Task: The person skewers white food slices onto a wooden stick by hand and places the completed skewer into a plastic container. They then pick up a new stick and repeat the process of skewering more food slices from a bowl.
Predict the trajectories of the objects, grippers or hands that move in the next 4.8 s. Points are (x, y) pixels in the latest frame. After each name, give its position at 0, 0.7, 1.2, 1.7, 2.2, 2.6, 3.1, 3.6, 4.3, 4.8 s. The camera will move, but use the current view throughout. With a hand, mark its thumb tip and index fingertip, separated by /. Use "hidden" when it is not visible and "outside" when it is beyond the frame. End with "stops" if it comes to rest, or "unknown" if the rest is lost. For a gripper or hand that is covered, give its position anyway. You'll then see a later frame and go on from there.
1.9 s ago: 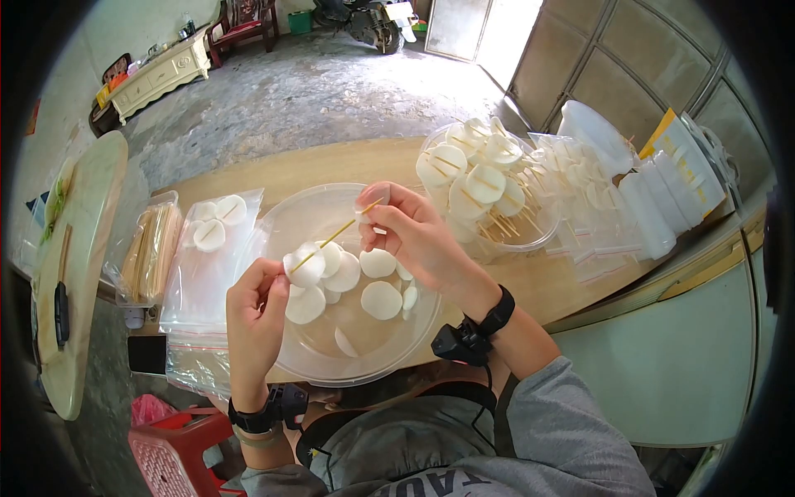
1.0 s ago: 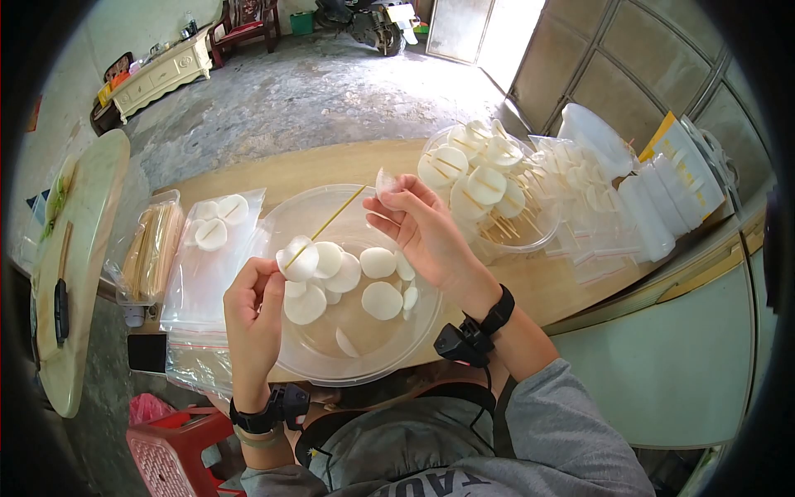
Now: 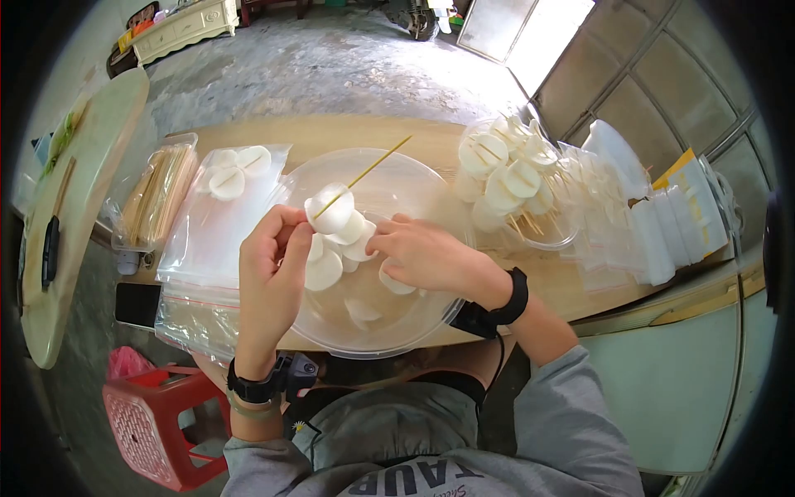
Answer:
wooden skewer with a white slice: (361, 176) (374, 182) (372, 181) (374, 180) (363, 178) (372, 178) (365, 180) (374, 183) (374, 195) (373, 196)
round white food slice: (394, 281) (394, 281) (394, 281) (394, 281) (393, 274) (392, 269) (410, 169) (430, 148) stops
left hand: (308, 221)/(314, 224) (318, 224)/(322, 228) (317, 222)/(321, 230) (317, 223)/(321, 232) (310, 223)/(316, 227) (319, 223)/(322, 227) (307, 225)/(311, 230) (314, 227)/(317, 232) (317, 241)/(319, 250) (316, 240)/(319, 249)
right hand: (388, 263)/(379, 250) (370, 272)/(346, 243) (360, 314)/(356, 285) (356, 326)/(340, 315) (404, 299)/(407, 292) (403, 273)/(388, 256) (412, 158)/(400, 164) (437, 149)/(425, 153) (432, 153)/(421, 153) (429, 162)/(420, 153)

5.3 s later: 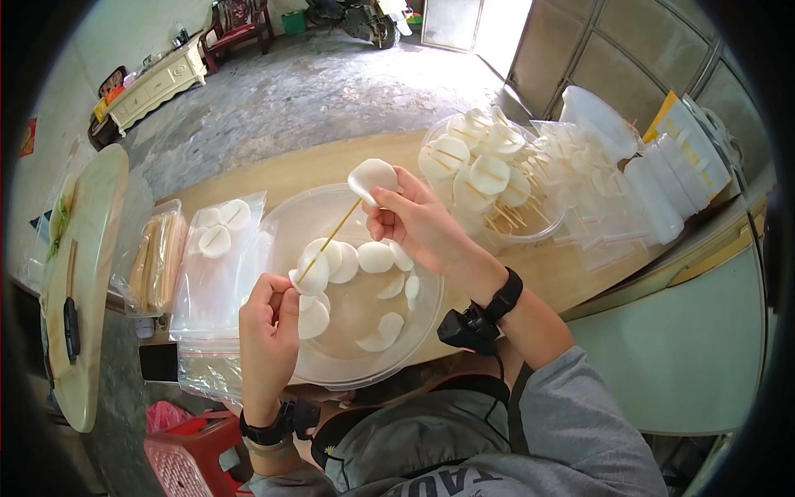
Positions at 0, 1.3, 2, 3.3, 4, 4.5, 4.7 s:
wooden skewer with a white slice: (332, 237) (327, 245) (447, 155) hidden hidden hidden hidden
round white food slice: (373, 181) (338, 217) (470, 129) hidden hidden hidden hidden
wooden skewer: hidden hidden hidden hidden hidden (144, 263) (142, 238)
left hand: (293, 289)/(295, 297) (303, 291)/(300, 299) (304, 287)/(302, 270) (278, 297)/(276, 282) (141, 291)/(141, 292) (138, 293)/(135, 292) (143, 282)/(143, 280)
right hand: (375, 190)/(369, 183) (348, 219)/(345, 239) (467, 141)/(456, 138) (349, 305)/(324, 285) (374, 321)/(355, 301) (377, 325)/(359, 305) (377, 305)/(360, 287)

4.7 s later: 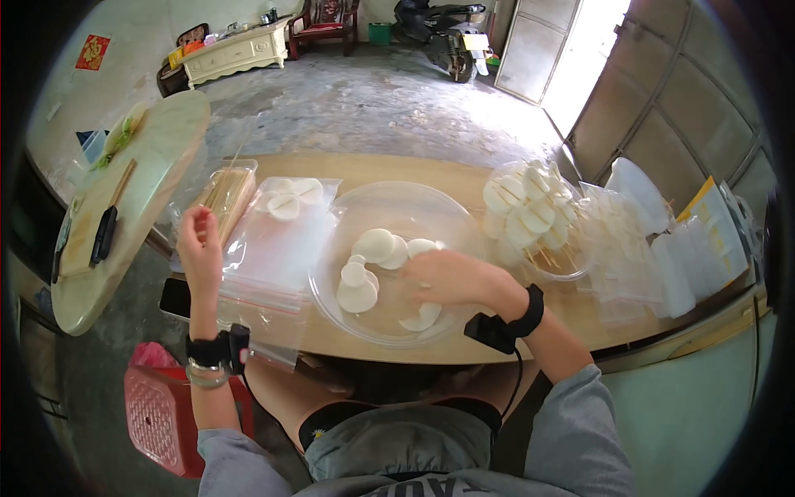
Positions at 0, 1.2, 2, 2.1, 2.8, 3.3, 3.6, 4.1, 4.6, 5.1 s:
wooden skewer: (224, 178) (394, 205) (401, 213) (405, 216) (414, 221) stops
round white food slice: (421, 247) (409, 262) (435, 206) (443, 196) (459, 186) (462, 191) (464, 187) (459, 192) (456, 193) (448, 195)
left hand: (211, 217)/(210, 215) (346, 253)/(354, 252) (353, 259)/(360, 257) (350, 258)/(357, 260) (366, 256)/(370, 258) (366, 258)/(369, 262) (365, 256)/(368, 260) (372, 262)/(373, 264) (375, 265)/(377, 265) (380, 263)/(380, 262)
right hand: (422, 300)/(409, 283) (418, 258)/(401, 250) (437, 209)/(427, 198) (447, 199)/(438, 188) (466, 190)/(450, 187) (463, 196)/(449, 180) (463, 197)/(456, 187) (456, 201)/(454, 193) stops

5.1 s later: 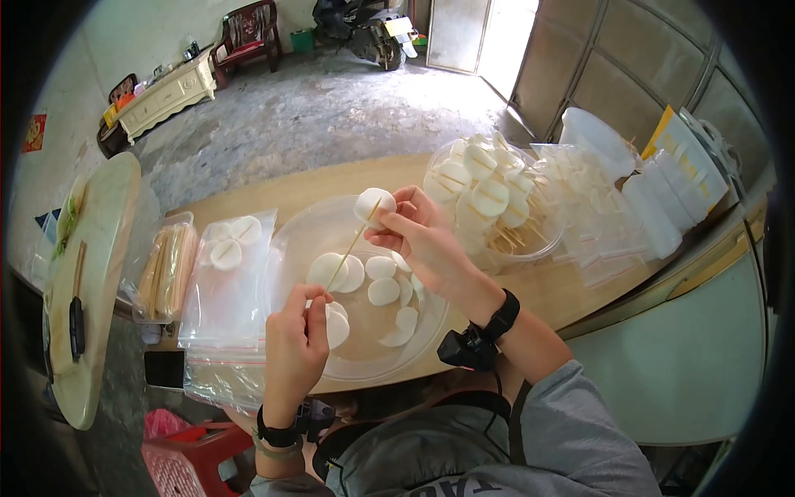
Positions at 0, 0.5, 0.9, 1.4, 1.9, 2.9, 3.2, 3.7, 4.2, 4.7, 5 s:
wooden skewer: (353, 245) (349, 244) (349, 240) (333, 233) (335, 231) (340, 239) (350, 243) stops
round white food slice: (374, 207) (351, 237) (326, 278) (317, 268) (318, 270) (320, 276) (326, 280) stops
round white food slice: (384, 291) (384, 291) (384, 291) (384, 291) (375, 298) (384, 196) (396, 187) (392, 194) (392, 192) (388, 201) (385, 204)
left hand: (321, 299)/(323, 297) (318, 297)/(320, 295) (315, 297)/(316, 299) (306, 292)/(309, 298) (306, 292)/(311, 296) (309, 294)/(313, 297) (311, 297)/(315, 304) (313, 297)/(316, 305) stops
right hand: (382, 210)/(388, 204) (353, 242)/(370, 237) (328, 281)/(349, 274) (392, 298)/(363, 285) (396, 323)/(381, 307) (392, 197)/(396, 197) (402, 189)/(389, 185) (400, 191)/(385, 186) (400, 194)/(385, 184) (393, 206)/(382, 200) (388, 205)/(377, 205)

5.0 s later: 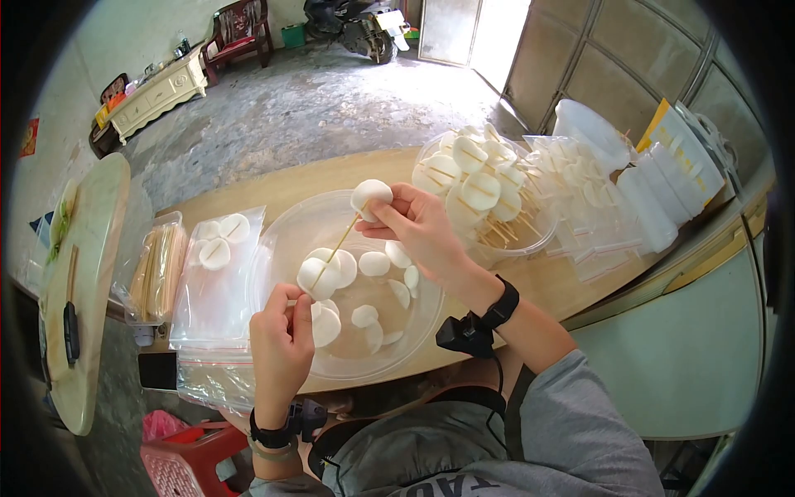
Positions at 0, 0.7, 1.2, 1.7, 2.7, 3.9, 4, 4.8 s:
wooden skewer: (339, 245) (337, 247) (336, 248) (334, 247) (328, 234) (504, 120) (499, 133) hidden
round white food slice: (318, 277) (316, 278) (316, 276) (319, 274) (319, 261) (521, 133) (518, 142) hidden
round white food slice: (371, 199) (363, 210) (360, 214) (359, 216) (343, 193) (479, 102) (478, 122) hidden
left hand: (306, 295)/(305, 302) (304, 297)/(304, 304) (305, 296)/(305, 302) (308, 294)/(307, 303) (314, 293)/(309, 296) (352, 343)/(345, 338) (353, 345)/(346, 339) (190, 325)/(185, 315)
right hand: (374, 200)/(364, 201) (366, 212)/(356, 221) (362, 215)/(353, 228) (361, 218)/(352, 231) (334, 253)/(330, 260) (531, 149)/(529, 152) (531, 149)/(529, 154) (375, 318)/(360, 299)

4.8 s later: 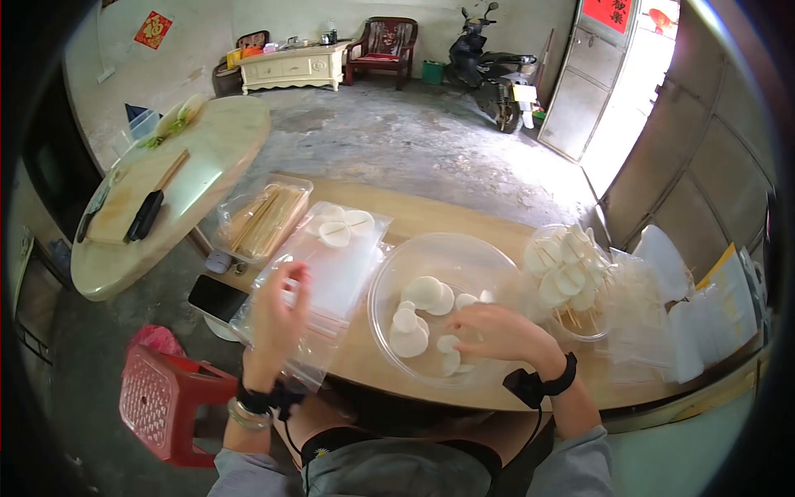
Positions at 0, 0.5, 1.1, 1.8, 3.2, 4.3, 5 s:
wooden skewer: hidden (257, 216) (387, 223) (442, 243) (424, 219) (452, 287) (457, 285)
large round white food slice: (424, 292) (424, 292) (424, 292) (424, 292) (461, 284) (487, 259) (487, 259)
left hand: (306, 278)/(304, 268) (240, 239)/(238, 236) (367, 251)/(374, 241) (404, 274)/(413, 268) (392, 269)/(397, 259) (410, 307)/(417, 302) (410, 312)/(430, 293)
right hand: (461, 344)/(455, 324) (460, 364)/(447, 343) (460, 356)/(446, 344) (472, 331)/(469, 313) (476, 288)/(461, 267) (501, 261)/(491, 261) (501, 266)/(488, 259)

